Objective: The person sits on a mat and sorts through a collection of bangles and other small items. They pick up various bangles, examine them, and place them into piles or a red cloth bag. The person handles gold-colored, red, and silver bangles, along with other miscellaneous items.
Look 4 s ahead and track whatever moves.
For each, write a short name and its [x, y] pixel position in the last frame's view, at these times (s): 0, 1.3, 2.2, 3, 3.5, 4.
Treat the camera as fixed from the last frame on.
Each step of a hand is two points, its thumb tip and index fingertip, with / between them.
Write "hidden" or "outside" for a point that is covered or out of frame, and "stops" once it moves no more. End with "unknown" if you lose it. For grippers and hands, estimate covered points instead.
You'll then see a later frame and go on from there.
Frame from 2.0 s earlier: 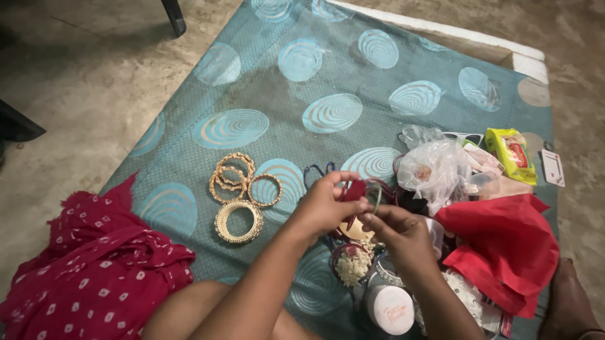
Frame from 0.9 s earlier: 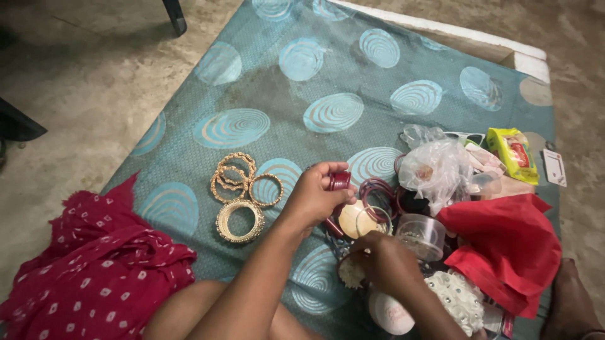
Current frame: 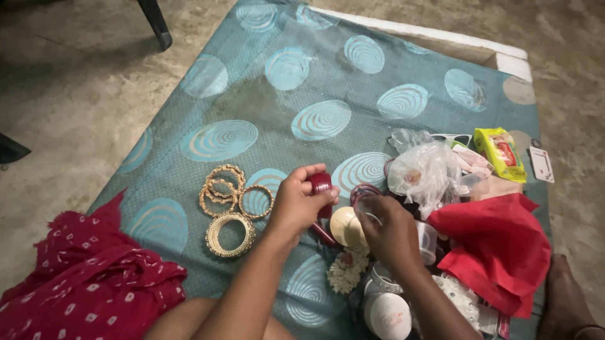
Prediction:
thick stack of red bangles: [320, 189] [335, 195] [325, 194] [328, 195] stops
thin red bangle: [366, 200] [359, 198] [359, 224] hidden hidden hidden
left hand: [336, 191]/[326, 168] [349, 198]/[340, 177] [341, 197]/[332, 174] [342, 201]/[334, 177] [344, 201]/[337, 180] [344, 201]/[338, 182]
right hand: [361, 208]/[365, 200] [356, 215]/[361, 212] [367, 220]/[364, 216] [378, 203]/[376, 196] [357, 205]/[357, 202] [344, 218]/[359, 219]

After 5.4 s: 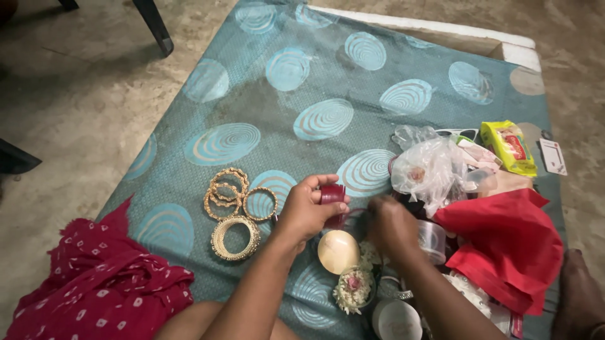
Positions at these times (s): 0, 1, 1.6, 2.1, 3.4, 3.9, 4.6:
thick stack of red bangles: [333, 201] [360, 222] [363, 226] [363, 225] [290, 161] [296, 156] [296, 156]
left hand: [345, 207]/[337, 179] [363, 234]/[370, 198] [367, 231]/[376, 203] [367, 231]/[375, 204] [294, 170]/[281, 161] [298, 165]/[284, 154] [313, 174]/[306, 163]
right hand: [371, 211]/[368, 209] [343, 250]/[366, 191] [342, 251]/[356, 204] [342, 247]/[358, 203] [290, 178]/[288, 149] [313, 169]/[319, 136] [399, 223]/[412, 176]

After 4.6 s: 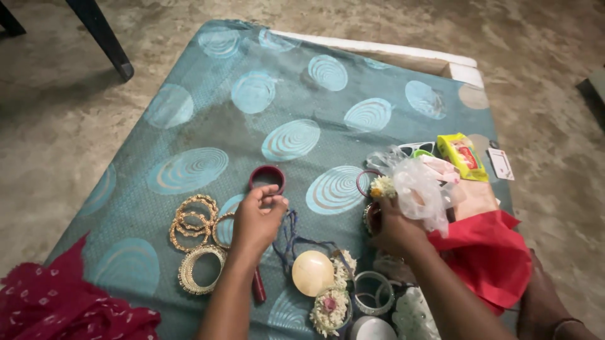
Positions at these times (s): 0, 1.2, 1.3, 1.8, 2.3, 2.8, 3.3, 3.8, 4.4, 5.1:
small bunch of red bangles: [374, 217] [328, 228] [325, 228] [321, 240] [326, 252] [341, 238] [333, 244] [332, 256] [328, 227] [305, 216]
studded gold bangle: hidden [318, 220] [315, 222] [301, 218] [290, 211] [301, 225] [293, 240] stops
pearl-studded bangle: hidden [313, 223] [310, 224] [294, 219] [281, 205] [293, 216] [282, 217] [270, 218] [270, 218] hidden
left hand: [284, 200]/[277, 189] [318, 240]/[309, 217] [317, 244]/[308, 220] [302, 231]/[295, 218] [293, 213]/[282, 205] [302, 225]/[293, 214] [299, 215]/[288, 207] [305, 241]/[300, 248] [326, 226]/[327, 225] [312, 214]/[301, 196]
right hand: [371, 241]/[380, 194] [311, 249]/[316, 202] [310, 249]/[316, 202] [309, 260]/[321, 216] [315, 279]/[314, 227] [322, 262]/[335, 213] [313, 266]/[330, 218] [325, 273]/[342, 231] [307, 245]/[328, 194] [335, 236]/[335, 231]

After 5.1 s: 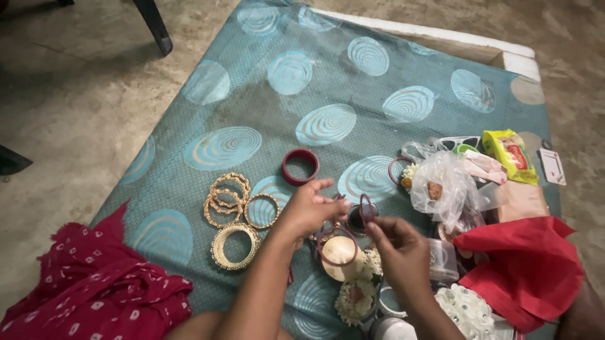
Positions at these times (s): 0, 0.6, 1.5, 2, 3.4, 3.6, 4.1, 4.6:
small bunch of red bangles: [338, 206] [328, 208] [336, 201] [336, 203] [334, 202] [329, 199] [299, 160] hidden
left hand: [347, 205]/[335, 185] [341, 206]/[331, 178] [348, 198]/[336, 176] [346, 200]/[336, 180] [340, 200]/[332, 173] [326, 196]/[314, 175] [301, 186]/[282, 167] [302, 192]/[289, 176]
right hand: [369, 230]/[368, 224] [332, 270]/[332, 261] [361, 204]/[363, 199] [393, 185]/[393, 180] [332, 226]/[331, 178] [320, 222]/[325, 177] [301, 185]/[298, 137] [318, 178]/[329, 149]

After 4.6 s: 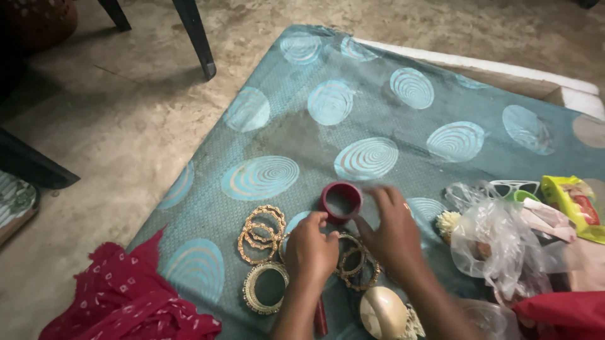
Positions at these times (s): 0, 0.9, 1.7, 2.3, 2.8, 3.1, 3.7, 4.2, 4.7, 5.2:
ornate gold bangle set: [262, 234] [262, 234] [262, 234] [262, 234] [262, 234] [262, 234] [262, 234] [262, 234] [256, 226] [257, 219]
wide pearl and gold bangle stack: [267, 288] [267, 288] [267, 288] [267, 281] [315, 332] [318, 328] [260, 285] [269, 290] stops
studded gold bangle: [359, 269] [378, 268] [342, 280] [351, 281] [357, 291] [349, 302] [354, 298] [346, 296] hidden hidden
pearl-studded bangle: [348, 255] [339, 221] hidden hidden hidden hidden hidden hidden hidden hidden
left hand: [336, 233]/[323, 214] [345, 233]/[334, 214] [297, 267]/[286, 247] [287, 281]/[283, 259] [313, 326]/[307, 278] [319, 329]/[316, 275] [280, 286]/[287, 265] [315, 271]/[295, 265] [241, 228]/[237, 223] [233, 222]/[234, 220]
right hand: [354, 220]/[367, 191] [371, 290]/[376, 294] [342, 311]/[345, 302] [357, 319]/[361, 309] [363, 331]/[367, 322] outside/[360, 333] [360, 338]/[363, 329] [359, 339]/[362, 324] [342, 315]/[343, 285] [354, 298]/[356, 280]

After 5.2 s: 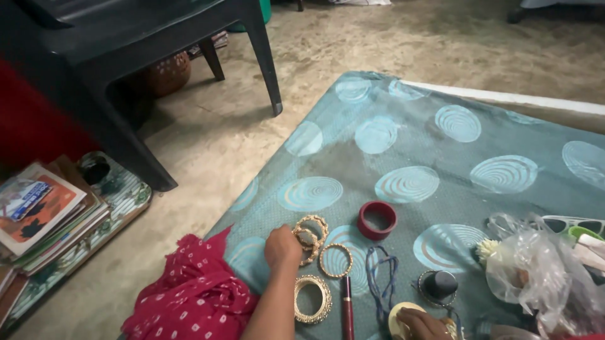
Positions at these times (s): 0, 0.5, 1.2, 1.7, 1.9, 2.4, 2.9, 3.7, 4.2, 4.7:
ornate gold bangle set: [309, 237] [314, 224] [319, 236] [324, 244] [327, 244] [327, 238] stops
black-capped bottle: [440, 286] [440, 286] [440, 286] [440, 286] [440, 286] [440, 286] [440, 286] [440, 286] [456, 294] outside
left hand: [288, 236]/[289, 235] [307, 222]/[297, 216] [303, 224]/[299, 223] [306, 225]/[308, 226] [310, 229]/[311, 227] [309, 225]/[310, 225] [309, 223]/[310, 225] outside/[463, 314] outside outside/[456, 326]
right hand: [399, 334]/[402, 314] [404, 327]/[404, 323] [399, 334]/[406, 314] [403, 336]/[408, 314] [404, 335]/[409, 314] [410, 339]/[413, 318] outside/[411, 317] outside/[442, 332] [463, 317]/[455, 287] outside

